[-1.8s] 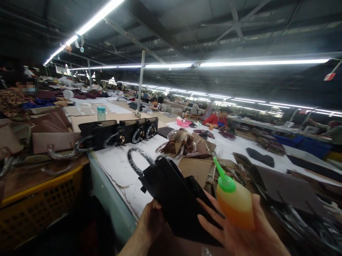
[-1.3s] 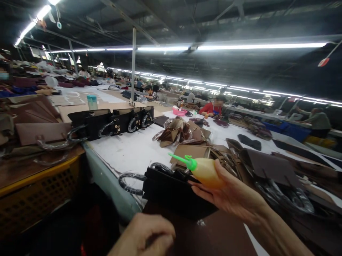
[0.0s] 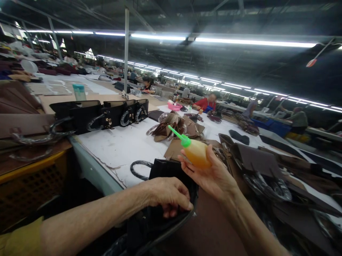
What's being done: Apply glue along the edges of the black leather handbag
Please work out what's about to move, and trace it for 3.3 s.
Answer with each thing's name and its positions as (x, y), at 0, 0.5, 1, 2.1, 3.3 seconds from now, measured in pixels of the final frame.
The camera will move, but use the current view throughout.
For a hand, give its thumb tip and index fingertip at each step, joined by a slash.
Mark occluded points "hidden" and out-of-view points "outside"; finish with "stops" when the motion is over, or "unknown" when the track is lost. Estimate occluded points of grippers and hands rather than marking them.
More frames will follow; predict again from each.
black leather handbag: (166, 201) (165, 192) (159, 188) (163, 185) (168, 184)
glue squeeze bottle with green nozzle: (197, 153) (204, 151) (205, 152) (207, 157) (207, 167)
left hand: (191, 211)/(186, 207) (177, 201)/(191, 198) (94, 190)/(115, 175) (154, 187)/(147, 164) (161, 178)/(163, 172)
right hand: (207, 144)/(191, 145) (216, 143)/(198, 143) (215, 142)/(201, 142) (220, 148)/(202, 147) (217, 154)/(196, 157)

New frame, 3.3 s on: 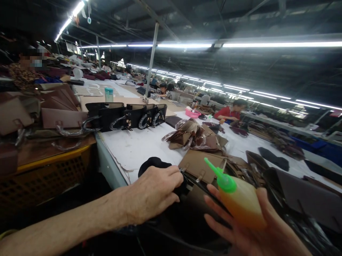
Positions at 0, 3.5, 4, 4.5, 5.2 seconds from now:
black leather handbag: (184, 210) (160, 243) (151, 246) (121, 236) (96, 246)
glue squeeze bottle with green nozzle: (240, 201) (192, 195) (209, 188) (207, 193) (205, 198)
left hand: (177, 199)/(179, 192) (189, 178)/(186, 178) unknown
right hand: (257, 186)/(223, 182) (204, 179)/(169, 193) (231, 174)/(191, 172) unknown

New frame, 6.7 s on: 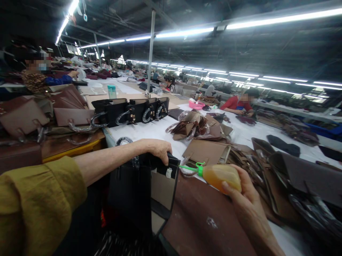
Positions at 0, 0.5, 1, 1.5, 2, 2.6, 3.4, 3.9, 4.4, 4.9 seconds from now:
black leather handbag: (144, 195) (147, 195) (146, 194) (146, 194) (146, 196) (146, 194) (156, 177) (154, 189) (146, 208) (141, 220)
glue squeeze bottle with green nozzle: (220, 177) (216, 173) (213, 171) (212, 182) (213, 185) (210, 197) (221, 201) (211, 197) (209, 202) (209, 211)
left hand: (166, 166)/(167, 163) (167, 163)/(168, 161) (166, 163)/(168, 161) (167, 163)/(168, 161) (167, 164)/(168, 162) (166, 163)/(167, 161) (174, 156)/(175, 154) (166, 184)/(174, 179) (160, 188)/(173, 184) (155, 195)/(170, 192)
right hand: (223, 180)/(227, 167) (218, 175)/(222, 165) (215, 174)/(220, 164) (214, 186)/(218, 172) (215, 189)/(218, 175) (211, 200)/(215, 185) (224, 203)/(225, 189) (213, 201)/(217, 188) (211, 202)/(213, 191) (212, 211)/(213, 200)

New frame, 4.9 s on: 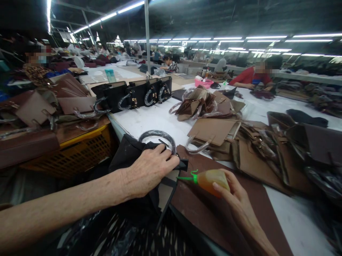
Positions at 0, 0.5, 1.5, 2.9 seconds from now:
black leather handbag: (143, 188) (142, 194) (139, 194) (136, 202)
glue squeeze bottle with green nozzle: (212, 182) (212, 180) (216, 189) (215, 194)
left hand: (157, 168)/(171, 165) (156, 169)/(169, 172) (161, 169)/(167, 175) (159, 173)/(166, 179)
right hand: (215, 182)/(217, 173) (215, 179)/(219, 171) (218, 186)/(218, 180) (216, 190)/(218, 184)

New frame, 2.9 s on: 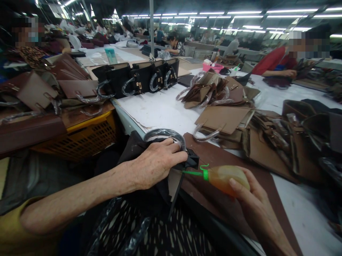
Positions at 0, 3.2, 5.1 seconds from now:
black leather handbag: (150, 185) (150, 186) (165, 129)
glue squeeze bottle with green nozzle: (227, 181) (230, 208) (257, 195)
left hand: (172, 159)/(179, 165) (173, 156)/(181, 162) (178, 121)/(185, 125)
right hand: (229, 177)/(229, 171) (232, 210)/(238, 192) (268, 201)/(270, 188)

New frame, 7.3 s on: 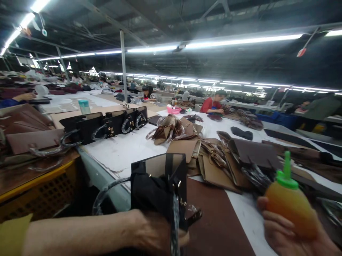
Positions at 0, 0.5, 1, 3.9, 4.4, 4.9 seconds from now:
black leather handbag: (159, 196) (155, 193) (153, 181) (161, 186) (111, 217) (95, 229)
glue squeeze bottle with green nozzle: hidden (187, 138) (192, 146) (211, 172) (195, 172) (177, 173)
left hand: (172, 241)/(171, 248) (149, 229)/(159, 227) (130, 210)/(145, 202) (163, 144)/(166, 146) (141, 166)/(141, 169) (130, 176)/(129, 177)

